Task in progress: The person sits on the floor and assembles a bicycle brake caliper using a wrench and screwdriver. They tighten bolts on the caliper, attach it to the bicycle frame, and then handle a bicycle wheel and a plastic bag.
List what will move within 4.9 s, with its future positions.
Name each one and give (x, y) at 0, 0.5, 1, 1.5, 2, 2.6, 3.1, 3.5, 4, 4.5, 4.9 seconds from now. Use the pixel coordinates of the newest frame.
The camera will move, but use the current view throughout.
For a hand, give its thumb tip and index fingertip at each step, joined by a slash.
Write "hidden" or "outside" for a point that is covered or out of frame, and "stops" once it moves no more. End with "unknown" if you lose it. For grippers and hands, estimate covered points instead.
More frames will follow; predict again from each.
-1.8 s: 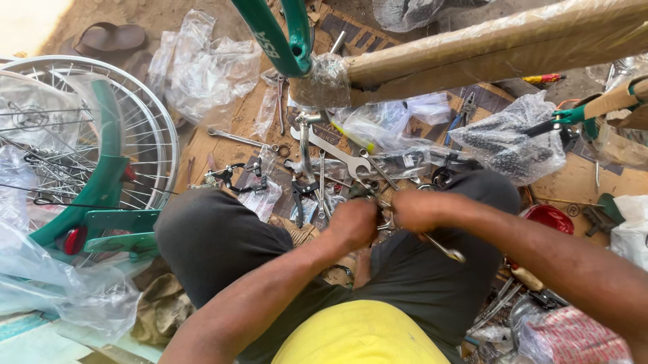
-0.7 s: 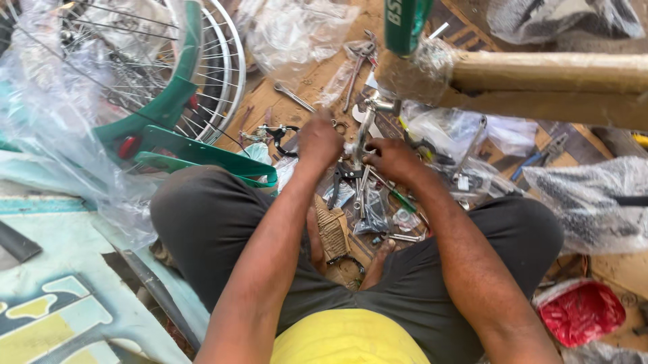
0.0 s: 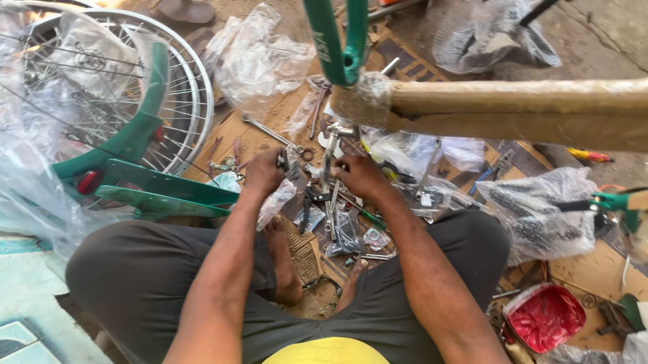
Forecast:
black brake caliper: (287, 163) (305, 161) (295, 166) (332, 138) (331, 134) (322, 149) (324, 151) (320, 151) (307, 151) (271, 123) (299, 69)
left hand: (286, 163)/(286, 151) (308, 143)/(324, 144) (309, 136)/(314, 153) (344, 153)/(327, 126) (328, 140)/(335, 141) (335, 133)/(337, 138) (336, 132)/(339, 140) (334, 132)/(333, 143) (327, 129)/(343, 137) (272, 79)/(308, 81) (336, 19)/(343, 13)
right hand: (334, 171)/(337, 166) (360, 168)/(348, 182) (331, 197)/(336, 212) (335, 188)/(336, 184) (332, 183)/(339, 176) (345, 182)/(343, 174) (343, 176)/(343, 175) (341, 182)/(343, 172) (326, 180)/(329, 177) (358, 185)/(355, 175) (357, 159)/(354, 150)

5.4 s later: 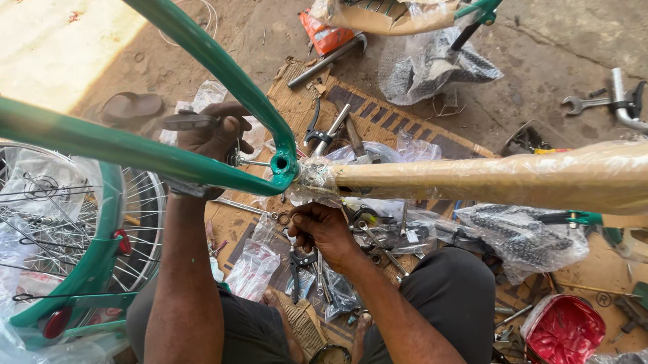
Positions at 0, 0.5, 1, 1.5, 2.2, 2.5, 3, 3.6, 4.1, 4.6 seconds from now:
black brake caliper: (211, 152) (226, 166) (235, 193) (242, 184) (238, 166) (242, 177) (228, 210) (232, 195) (239, 173) (237, 179)
green BSA bicycle fork: (192, 126) (192, 126) (192, 126) (222, 138) (239, 111) (237, 115) (189, 148) stops
left hand: (233, 120)/(244, 111) (242, 128)/(254, 118) (287, 152)/(281, 142) (288, 140)/(284, 146) (294, 140)/(287, 138) (240, 141)/(251, 133) (141, 210)/(176, 144) (190, 159)/(200, 133) (198, 137)/(209, 127) (202, 135)/(197, 136)
right hand: (297, 218)/(293, 217) (290, 230)/(285, 225) (335, 214)/(331, 203) (327, 182)/(330, 174) (305, 176)/(304, 165) (307, 176)/(301, 167) (305, 172)/(301, 165) (303, 175)/(298, 168) stops

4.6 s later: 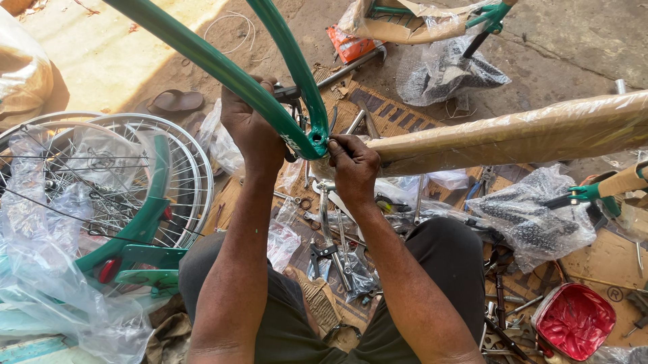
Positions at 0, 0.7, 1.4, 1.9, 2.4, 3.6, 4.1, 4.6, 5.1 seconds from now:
black brake caliper: (290, 119) (280, 124) (232, 117) stops
long clear plastic bag: (56, 283) (56, 283) (56, 283) (56, 283) (80, 270) (131, 293) (147, 276) (158, 307) (174, 287)
green printed dress guard: (149, 267) (149, 267) (149, 267) (149, 267) (149, 267) (149, 267) (149, 267) (149, 267) (167, 259)
left hand: (266, 85)/(262, 85) (205, 100)/(254, 77) (98, 145)/(105, 127) (123, 171)/(118, 168) (72, 280)/(75, 280) (213, 311)/(214, 308) (118, 256)/(95, 268) (174, 314)/(152, 326) (117, 237)/(71, 240)
right hand: (333, 141)/(328, 137) (337, 142)/(329, 138) (293, 161)/(288, 173) (266, 166)/(263, 182) (259, 166)/(261, 175) (239, 171)/(243, 177) (255, 169)/(258, 174) (240, 181)/(245, 187) (216, 257)/(220, 244)

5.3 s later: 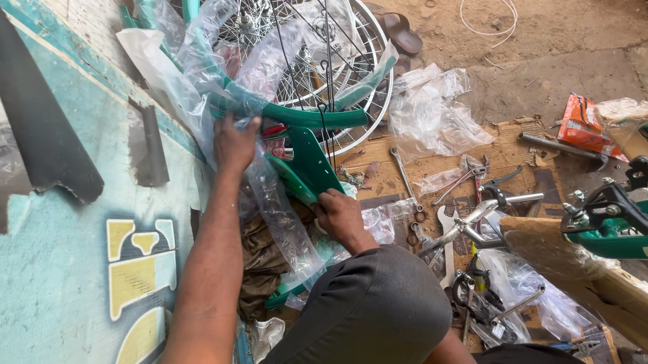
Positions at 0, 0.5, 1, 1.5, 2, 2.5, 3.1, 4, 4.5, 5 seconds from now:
long clear plastic bag: (258, 177) (241, 170) (236, 153) (228, 160) (250, 192) (258, 170) (249, 203) (275, 192) stops
green printed dress guard: (307, 174) (298, 210) (304, 222) (299, 219) (300, 224) (305, 223) (302, 247) (308, 233) stops
green mudguard with wire stays: (283, 114) (283, 114) (283, 114) (283, 114) (283, 114) (283, 114) (283, 114) (256, 105) (259, 97) (256, 109)
left hand: (259, 123)/(233, 109) (260, 193)/(250, 187) (271, 106)/(238, 92) (232, 195)/(228, 197) (244, 127)/(228, 103) (266, 173)/(258, 167) (246, 148)/(239, 152) (237, 78)/(214, 83) (235, 71)/(217, 76) (237, 147)/(222, 135)
right hand: (313, 206)/(322, 207) (311, 237)/(319, 234) (312, 259)/(322, 253) (311, 257)/(319, 250) (315, 262)/(320, 254) (315, 269)/(319, 260) (363, 258)/(361, 248) (402, 247)/(398, 246) (394, 243)/(393, 244) (385, 246)/(384, 244)

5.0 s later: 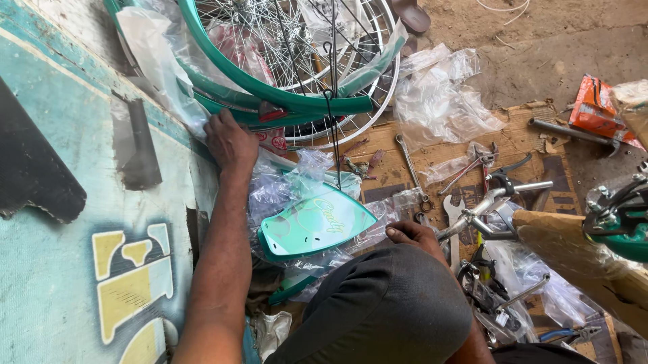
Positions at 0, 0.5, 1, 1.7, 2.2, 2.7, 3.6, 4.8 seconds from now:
green mudguard with wire stays: (263, 90) (263, 90) (265, 86) (267, 104) hidden hidden (264, 140) (264, 140)
left hand: (243, 126)/(227, 112) (232, 79)/(230, 92) (239, 95)/(231, 93) (249, 148)/(242, 144) outside outside outside (571, 281)/(599, 307)
right hand: (390, 232)/(389, 231) (388, 209)/(386, 206) (360, 109)/(369, 99) (376, 119)/(371, 118) outside outside outside unknown

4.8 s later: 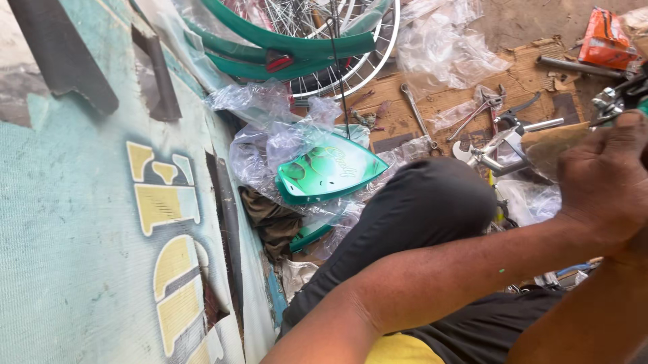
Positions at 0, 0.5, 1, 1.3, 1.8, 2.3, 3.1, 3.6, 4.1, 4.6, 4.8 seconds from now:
long clear plastic bag: (265, 142) (265, 142) (286, 122) (281, 116) (311, 165) stops
green mudguard with wire stays: (273, 42) (273, 42) (273, 42) (273, 42) (273, 42) (273, 42) (276, 69) (274, 54) (262, 20) (287, 44) (288, 49)
mudguard in white plastic wrap: (177, 40) (177, 40) (199, 39) (185, 9) outside outside (202, 23) (189, 34) (202, 55) (224, 52) (234, 49)
left hand: (616, 145)/(647, 171) (351, 92)/(368, 100) (249, 92)/(246, 106) (241, 86)/(235, 95) (229, 23)/(214, 21) outside outside (226, 54)/(205, 34) (252, 57)/(225, 61) (272, 51)/(233, 53) (277, 57)/(236, 50)

